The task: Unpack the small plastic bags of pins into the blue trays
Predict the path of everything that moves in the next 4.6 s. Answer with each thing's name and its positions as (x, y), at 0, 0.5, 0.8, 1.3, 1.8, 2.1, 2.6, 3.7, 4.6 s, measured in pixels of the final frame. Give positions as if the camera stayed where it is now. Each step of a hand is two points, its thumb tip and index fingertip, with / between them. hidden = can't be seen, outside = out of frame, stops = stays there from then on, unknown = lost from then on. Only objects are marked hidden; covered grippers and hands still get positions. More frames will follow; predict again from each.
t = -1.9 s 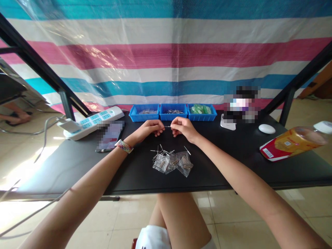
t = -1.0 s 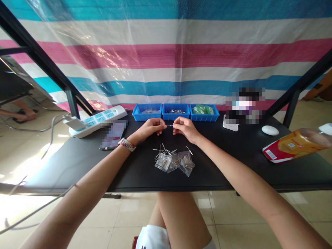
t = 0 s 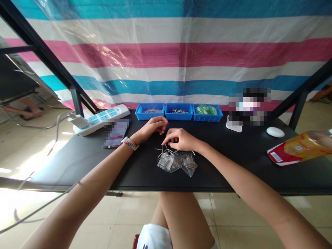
thin metal pin: (166, 147) (171, 131) (171, 127) (172, 126) (172, 124) (174, 125) hidden hidden hidden
thin metal pin: hidden hidden hidden hidden hidden hidden hidden (171, 137) (172, 125)
right hand: (170, 144)/(164, 146) (176, 132)/(175, 133) (172, 130)/(174, 128) (174, 126)/(176, 126) (175, 125)/(177, 124) (175, 124)/(180, 124) (175, 131)/(170, 131) (177, 137)/(175, 138) (174, 122)/(177, 128)

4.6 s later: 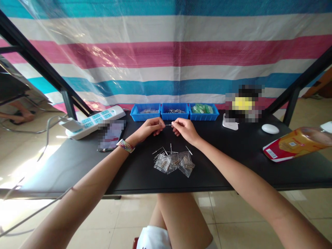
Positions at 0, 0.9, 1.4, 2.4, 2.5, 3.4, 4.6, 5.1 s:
thin metal pin: hidden hidden hidden (169, 134) (167, 131) (168, 125) hidden hidden
right hand: (170, 123)/(174, 128) (171, 127)/(175, 126) (179, 117)/(179, 114) (174, 136)/(172, 135) (170, 133)/(170, 131) (171, 127)/(174, 125) (180, 119)/(177, 118) (167, 153)/(168, 152)

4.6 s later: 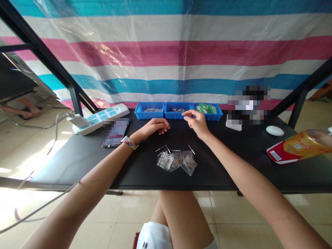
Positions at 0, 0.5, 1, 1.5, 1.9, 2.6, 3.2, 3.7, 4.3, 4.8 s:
thin metal pin: hidden hidden (168, 134) (172, 124) (171, 126) (173, 124) (173, 124) (172, 125) (176, 118) hidden
left hand: (169, 126)/(169, 130) (169, 126)/(168, 129) (170, 126)/(168, 130) (170, 125)/(167, 131) (169, 124)/(167, 129) (170, 124)/(166, 127) (171, 125)/(167, 128) (171, 127)/(167, 128) (168, 121)/(166, 124) (167, 121)/(166, 123)
right hand: (184, 119)/(181, 117) (169, 151)/(170, 150) (171, 137)/(172, 137) (173, 126)/(176, 124) (172, 126)/(175, 124) (174, 125)/(177, 124) (176, 125)/(178, 124) (175, 126)/(178, 125) (180, 119)/(183, 119) (175, 127)/(175, 129)

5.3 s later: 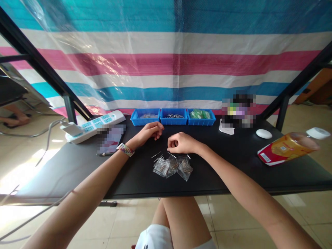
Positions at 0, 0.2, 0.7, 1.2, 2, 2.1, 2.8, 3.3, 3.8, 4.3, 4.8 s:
thin metal pin: (172, 154) (171, 154) (169, 143) (166, 137) (168, 130) (168, 130) (167, 131) (168, 131) (170, 126) (182, 114) hidden
left hand: (164, 127)/(163, 130) (164, 128)/(162, 130) (165, 129)/(164, 132) (167, 133)/(164, 137) (167, 131)/(163, 132) (167, 131)/(163, 132) (166, 129)/(162, 135) (165, 134)/(163, 134) (165, 131)/(163, 130) stops
right hand: (169, 151)/(171, 151) (170, 153)/(172, 152) (172, 143)/(172, 144) (168, 137)/(169, 139) (170, 130)/(173, 130) (170, 130)/(174, 130) (170, 133)/(173, 132) (170, 133)/(173, 131) (174, 128)/(177, 128) (184, 117)/(186, 117) (162, 148)/(158, 149)

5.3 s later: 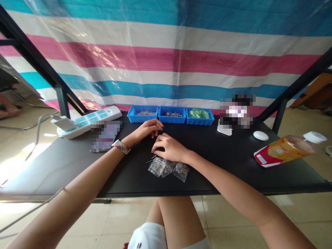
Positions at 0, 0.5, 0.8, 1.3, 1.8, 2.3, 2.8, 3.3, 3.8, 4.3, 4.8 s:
thin metal pin: hidden (162, 143) (162, 143) (162, 143) (162, 143) (163, 140) (163, 137) (165, 130) stops
left hand: (162, 128)/(162, 127) (162, 127)/(163, 131) (163, 129)/(161, 131) (163, 126)/(161, 131) (163, 130)/(161, 131) (162, 128)/(161, 129) (162, 128)/(161, 129) (163, 128)/(160, 134) stops
right hand: (154, 152)/(153, 154) (168, 127)/(170, 127) (168, 127)/(170, 126) (169, 128)/(171, 128) (171, 125)/(174, 125) (162, 143)/(159, 144) (168, 137)/(165, 139) (169, 131)/(167, 131) (169, 128)/(171, 128) stops

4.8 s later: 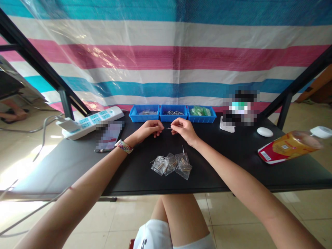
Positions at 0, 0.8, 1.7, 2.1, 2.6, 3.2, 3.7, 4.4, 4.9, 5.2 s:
small clear plastic bag of pins: (159, 165) (159, 165) (160, 165) (159, 155) (166, 130) (167, 128) (166, 126) (144, 111) (152, 113) (152, 113)
left hand: (165, 129)/(161, 130) (165, 128)/(161, 129) (165, 133)/(162, 135) (164, 129)/(161, 132) (163, 130)/(164, 131) (162, 129)/(162, 132) (164, 125)/(163, 130) (142, 106)/(142, 110) (145, 114)/(145, 113) (147, 115)/(147, 114)
right hand: (170, 127)/(172, 126) (169, 130)/(172, 129) (162, 169)/(159, 159) (161, 157)/(159, 154) (166, 131)/(172, 129) (170, 124)/(169, 125) (168, 127)/(172, 123) (165, 137)/(165, 134) (164, 146)/(163, 148) (167, 145)/(165, 146)

